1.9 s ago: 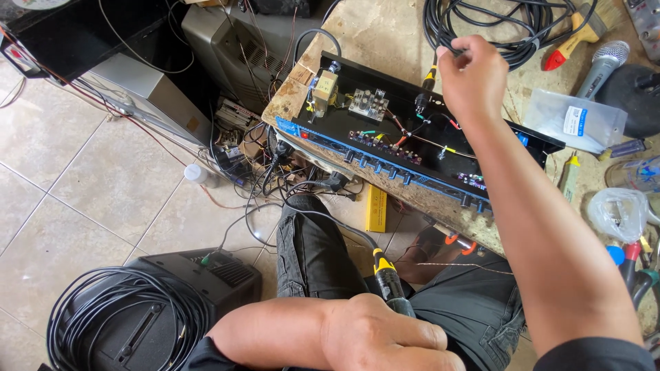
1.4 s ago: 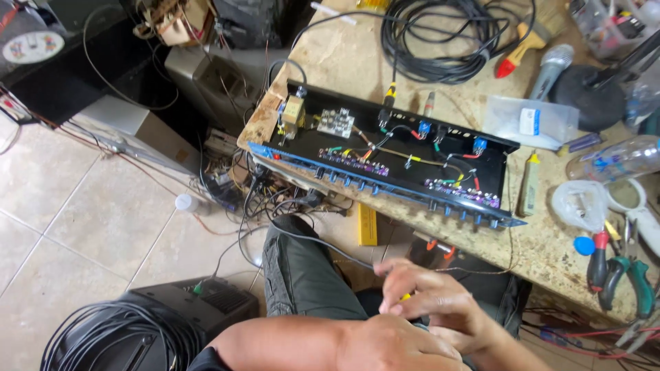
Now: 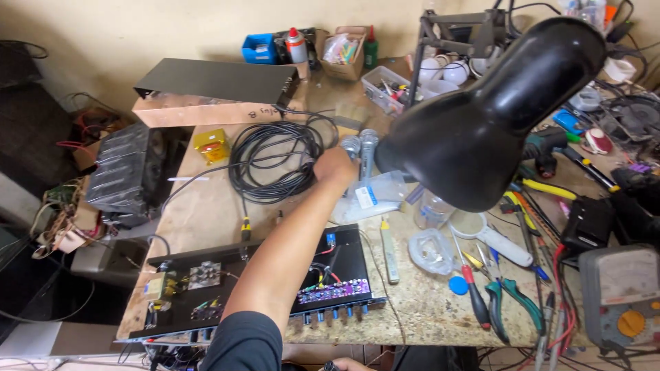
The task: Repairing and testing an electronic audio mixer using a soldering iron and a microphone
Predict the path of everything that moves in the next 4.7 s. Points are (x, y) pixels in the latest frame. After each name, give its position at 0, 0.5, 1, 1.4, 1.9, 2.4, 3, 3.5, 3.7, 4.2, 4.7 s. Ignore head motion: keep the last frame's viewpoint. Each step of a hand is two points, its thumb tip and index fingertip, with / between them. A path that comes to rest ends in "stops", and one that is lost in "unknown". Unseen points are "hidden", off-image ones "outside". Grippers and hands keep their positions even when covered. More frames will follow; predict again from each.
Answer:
silver microphone: (367, 153) (360, 140) (352, 126) (246, 198) (186, 247) (170, 264) outside outside outside outside outside
dark-handled microphone: (349, 150) (342, 162) (335, 172) stops
black cable with yellow XLR connector: hidden (328, 348) (330, 319) (288, 280) (233, 304) (233, 314) outside outside outside outside outside
left hand: (359, 160)/(344, 161) (369, 147)/(367, 155) (364, 136)/(359, 126) (259, 187)/(254, 190) (201, 239)/(191, 240) (186, 263)/(181, 257) outside outside outside outside outside

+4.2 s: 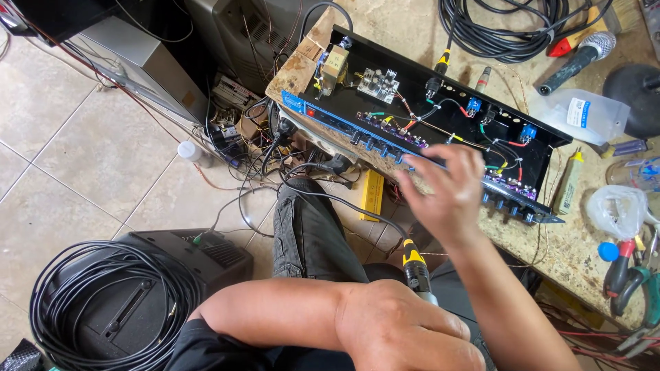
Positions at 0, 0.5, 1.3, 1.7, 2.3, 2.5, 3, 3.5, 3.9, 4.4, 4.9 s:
silver microphone: (427, 300) (417, 294) (432, 290) (431, 304) (423, 300) (423, 298) (421, 294) (416, 293) (410, 297) (403, 299) (397, 298)
black cable with yellow XLR connector: (415, 265) (403, 261) (418, 253) (420, 266) (412, 264) (412, 261) (410, 259) (404, 258) (398, 263) (391, 264) (385, 265)
left hand: (453, 370)/(477, 370) (441, 358)/(462, 356) (452, 358)/(473, 363) (460, 368)/outside (448, 364)/(446, 369) (448, 357)/(445, 365) (448, 355)/(449, 361) (441, 354)/(449, 361) (435, 365)/(445, 366) (428, 364)/(438, 365) (420, 368)/(431, 365)
right hand: (398, 166)/(408, 160) (369, 143)/(366, 146) (378, 161)/(386, 146) (450, 47)/(465, 39) (430, 60)/(452, 63) (435, 53)/(453, 61) (435, 64)/(449, 69) (441, 65)/(458, 76) (438, 59)/(449, 67) stops

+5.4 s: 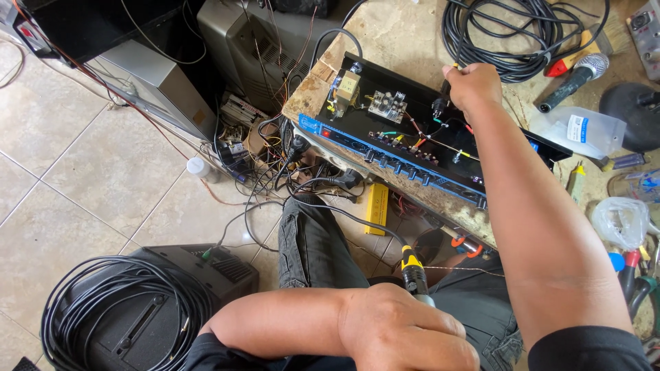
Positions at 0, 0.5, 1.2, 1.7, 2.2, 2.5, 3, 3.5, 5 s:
silver microphone: (425, 301) (445, 260) (443, 187) (438, 168) (438, 165) (439, 163) (439, 160) (439, 161) (439, 171)
black and yellow jack plug: (450, 78) (516, 107) (488, 105) (486, 106) (493, 105) (495, 95) hidden hidden (490, 110)
gray plug with thin copper wire: hidden (491, 100) (491, 100) (491, 100) (491, 100) (491, 100) (492, 89) (489, 81) (534, 87)
left hand: (454, 363)/(460, 365) (447, 270)/(444, 243) (453, 199)/(440, 180) (455, 184)/(429, 166) (457, 183)/(429, 168) (456, 183)/(428, 167) (459, 181)/(432, 166) (457, 183)/(432, 169) (458, 189)/(437, 171)
right hand: (447, 68)/(454, 82) (514, 87)/(518, 100) (491, 95)/(498, 100) (483, 104)/(493, 110) (493, 90)/(499, 93) (478, 98)/(485, 108) (482, 92)/(498, 103) (475, 77)/(485, 88) (510, 91)/(529, 95)

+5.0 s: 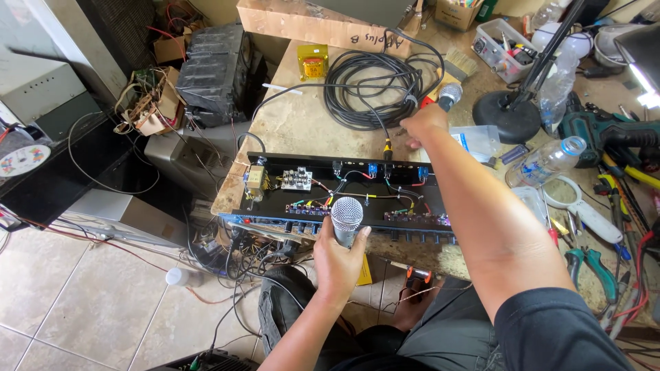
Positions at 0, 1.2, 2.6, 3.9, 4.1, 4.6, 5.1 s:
silver microphone: (346, 221) (383, 233) (365, 224) (366, 217) (365, 215) (364, 218) (365, 222)
gray plug with thin copper wire: (405, 128) (435, 138) (424, 138) (423, 151) stops
left hand: (367, 230)/(346, 220) (391, 246)/(377, 235) (373, 235)/(357, 225) (382, 228)/(356, 220) (382, 228)/(356, 220) (381, 228)/(354, 220) (385, 233)/(358, 225)
right hand: (398, 132)/(416, 130) (429, 132)/(446, 108) (416, 146)/(422, 122) (421, 140)/(421, 140) (421, 139)/(422, 139) (420, 149)/(436, 139) (419, 151)/(433, 142)

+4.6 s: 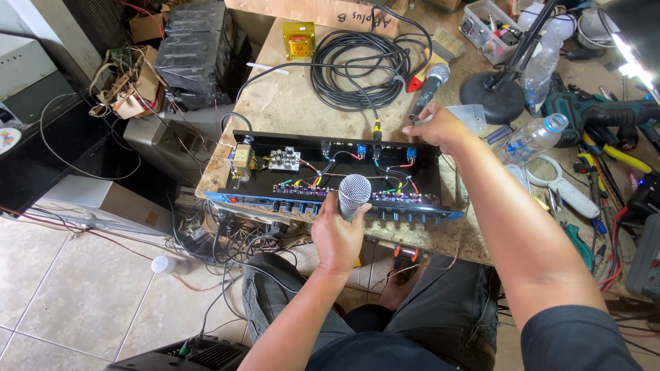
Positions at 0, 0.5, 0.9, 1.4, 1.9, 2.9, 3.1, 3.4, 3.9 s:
silver microphone: (353, 197) (354, 200) (363, 247) (381, 342) (380, 341) (306, 283) (287, 285) (373, 298) (411, 322)
black cable with yellow XLR connector: hidden hidden (344, 302) (367, 312) (368, 321) (282, 264) (263, 265) (357, 275) (399, 297)
left hand: (370, 207)/(343, 199) (373, 211)/(347, 204) outside outside outside (307, 316)/(317, 307) (336, 222)/outside (399, 330)/(414, 338) (441, 355)/outside
right hand: (408, 129)/(424, 119) (407, 130)/(421, 121) (445, 121)/(455, 126) (481, 176)/(487, 182) (475, 188)/(478, 193) unknown

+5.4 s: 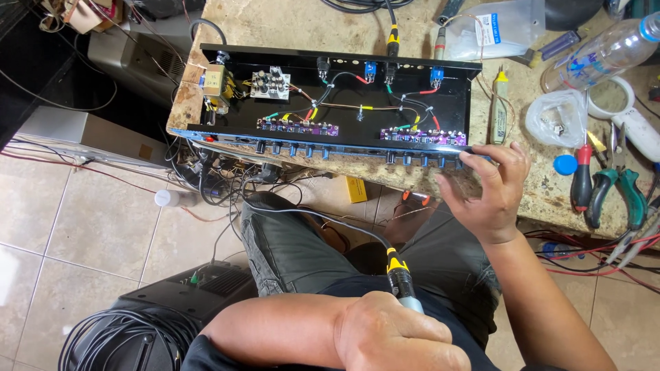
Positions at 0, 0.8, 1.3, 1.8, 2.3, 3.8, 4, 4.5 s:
silver microphone: (410, 306) (421, 301) (421, 302) (425, 300) (428, 318) outside outside outside
black cable with yellow XLR connector: (398, 272) (409, 269) (408, 269) (412, 267) (416, 284) outside outside outside
left hand: (444, 351)/(439, 370) (457, 347)/(438, 365) (457, 351)/(449, 366) (461, 346)/(448, 363) (464, 365)/outside outside outside outside
right hand: (440, 174)/(464, 158) (444, 163)/(444, 166) (456, 170)/(473, 153) (460, 171)/(479, 163) (454, 168)/(472, 167) (456, 165)/(466, 173) (457, 167)/(467, 174) (458, 169)/(476, 187)

